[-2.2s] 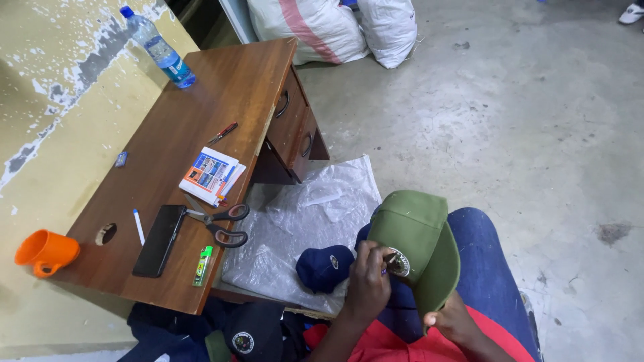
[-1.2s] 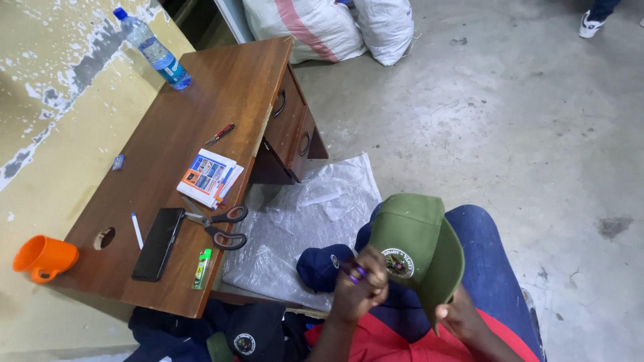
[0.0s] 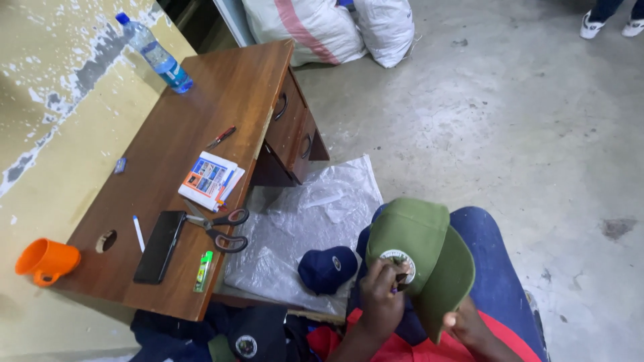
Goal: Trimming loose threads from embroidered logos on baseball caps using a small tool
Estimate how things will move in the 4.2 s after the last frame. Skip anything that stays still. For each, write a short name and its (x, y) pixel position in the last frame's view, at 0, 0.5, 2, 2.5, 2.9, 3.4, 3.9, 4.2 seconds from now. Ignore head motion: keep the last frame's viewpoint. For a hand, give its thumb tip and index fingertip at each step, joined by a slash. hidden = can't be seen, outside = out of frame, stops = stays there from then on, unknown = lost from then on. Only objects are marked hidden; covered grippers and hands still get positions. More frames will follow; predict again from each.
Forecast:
olive green baseball cap with round logo: (419, 257) (424, 253) (426, 265) (427, 269) (423, 273) (426, 273) stops
small purple thread snips: (396, 283) (354, 276) (392, 276) (394, 277) (403, 281) (393, 279) (396, 279) (399, 273)
left hand: (395, 276)/(405, 270) (370, 266)/(381, 274) (400, 284)/(401, 262) (398, 285)/(405, 266) (387, 280)/(408, 273) (399, 285)/(403, 266) stops
right hand: (446, 313)/(425, 272) (452, 315)/(432, 274) (466, 294)/(432, 256) (466, 295)/(438, 256) (463, 276)/(421, 255) (464, 284)/(432, 255) stops

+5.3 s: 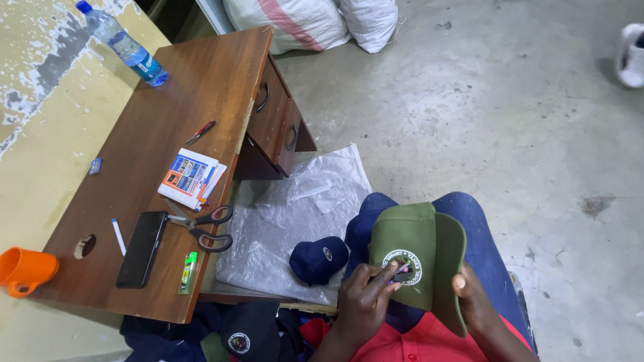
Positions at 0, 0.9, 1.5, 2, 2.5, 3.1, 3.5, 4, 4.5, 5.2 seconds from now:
small purple thread snips: (395, 276) (394, 274) (392, 274) (397, 273) (399, 272) (394, 271) (396, 274) (396, 274) (385, 320) (346, 273)
left hand: (396, 281)/(395, 262) (394, 283)/(399, 263) (390, 276)/(400, 265) (394, 277)/(394, 260) (393, 274)/(396, 260) (391, 276)/(389, 261) (393, 276)/(394, 263) (389, 276)/(392, 263) (403, 326)/(424, 319) (356, 263)/(353, 243)
right hand: (455, 279)/(419, 251) (460, 271)/(439, 254) (450, 272)/(416, 248) (458, 280)/(432, 248) (449, 279)/(423, 248) (457, 289)/(435, 246) (458, 293)/(441, 248) (457, 291)/(431, 244) (440, 277)/(406, 253) (468, 282)/(450, 272)

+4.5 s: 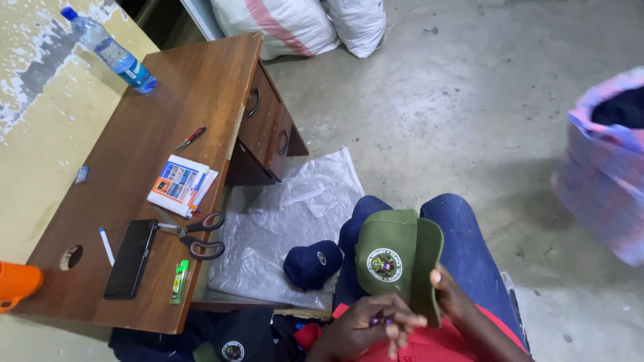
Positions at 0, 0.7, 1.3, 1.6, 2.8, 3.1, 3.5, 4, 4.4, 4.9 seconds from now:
olive green baseball cap with round logo: (399, 259) (415, 255) (418, 261) (418, 260) (409, 262) (406, 257) (403, 255) (396, 259) stops
small purple thread snips: (380, 321) (341, 275) (373, 274) (370, 273) (373, 267) (353, 271) (358, 269) (373, 267) (367, 266) (357, 265)
left hand: (398, 326)/(419, 318) (351, 265)/(347, 245) (374, 282)/(373, 260) (371, 279)/(374, 259) (363, 276)/(378, 258) (362, 277)/(364, 257) (368, 274)/(368, 256) (377, 272)/(376, 257) (368, 270)/(370, 256) (363, 267)/(366, 252)
right hand: (433, 275)/(400, 253) (461, 281)/(444, 271) (470, 274)/(432, 255) (469, 273)/(433, 253) (449, 266)/(417, 254) (440, 252)/(412, 241) (432, 252)/(407, 239) (426, 247)/(396, 240) (429, 248)/(403, 241) (428, 257)/(400, 246)

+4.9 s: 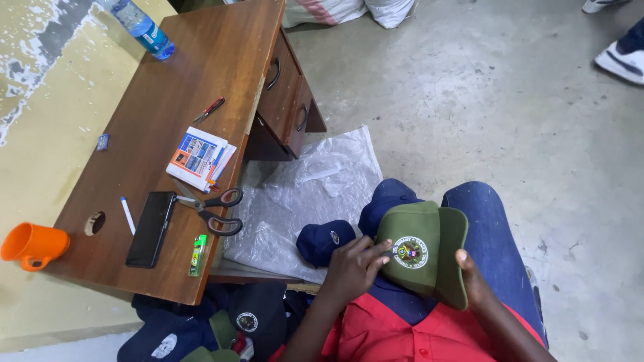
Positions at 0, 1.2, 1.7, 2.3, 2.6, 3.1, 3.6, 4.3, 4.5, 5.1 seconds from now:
small purple thread snips: (380, 254) (380, 257) (383, 255) (384, 263) (395, 262) (396, 264) (395, 264) (402, 266) stops
left hand: (386, 258)/(390, 242) (381, 260)/(390, 250) (385, 258)/(391, 245) (388, 265)/(390, 249) (394, 264)/(398, 247) (396, 271)/(396, 251) (399, 269)/(400, 252) (406, 272)/(407, 256) (403, 270)/(409, 256) (408, 278)/(410, 259)
right hand: (459, 252)/(426, 237) (457, 263)/(422, 248) (459, 261)/(424, 247) (459, 259)/(423, 245) (452, 264)/(421, 235) (455, 253)/(418, 237) (459, 245)/(421, 235) (454, 244)/(421, 234) (453, 242)/(424, 235) (456, 238)/(424, 230)

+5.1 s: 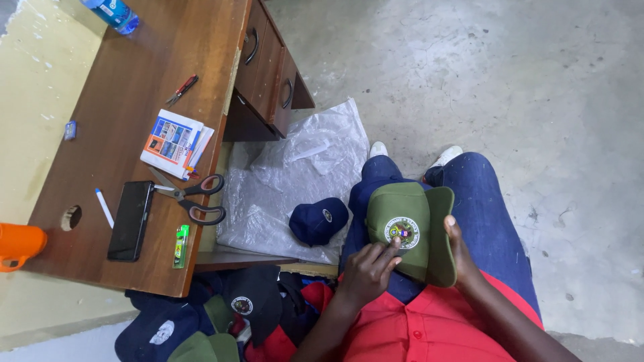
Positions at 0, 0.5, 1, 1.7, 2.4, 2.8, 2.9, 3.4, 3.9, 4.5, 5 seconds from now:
small purple thread snips: (391, 247) (392, 248) (391, 247) (392, 248) (388, 250) (390, 249) (389, 250) (388, 249) (386, 247) (391, 248) (397, 268)
left hand: (398, 258)/(400, 239) (395, 252)/(402, 239) (396, 253)/(401, 238) (396, 258)/(392, 238) (390, 258)/(385, 238) (392, 259)/(386, 238) (392, 259)/(386, 238) (394, 257)/(386, 238) (388, 254)/(385, 237) (412, 270)/(396, 238) (395, 262)/(406, 247)
right hand: (447, 215)/(414, 208) (452, 211)/(416, 206) (450, 218)/(413, 208) (440, 223)/(410, 215) (444, 224)/(412, 214) (448, 222)/(414, 213) (448, 223)/(410, 214) (446, 224)/(409, 216) (448, 226)/(410, 215) (433, 236)/(412, 223) (440, 233)/(405, 222)

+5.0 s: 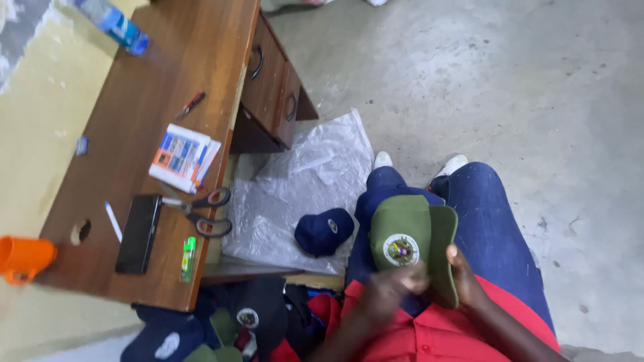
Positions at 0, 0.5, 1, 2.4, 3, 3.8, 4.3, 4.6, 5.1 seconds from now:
small purple thread snips: (406, 282) (401, 267) (369, 264) (386, 263) (383, 265) (392, 258) stops
left hand: (404, 275)/(415, 259) (392, 266)/(404, 255) (384, 251)/(381, 241) (394, 270)/(390, 248) (392, 271)/(387, 250) (391, 266)/(391, 247) stops
right hand: (449, 246)/(413, 234) (434, 266)/(419, 229) (442, 259)/(419, 227) (441, 252)/(418, 228) (442, 249)/(410, 229) (448, 244)/(415, 233) (455, 236)/(426, 224) (449, 239)/(420, 229) (449, 244)/(421, 231)

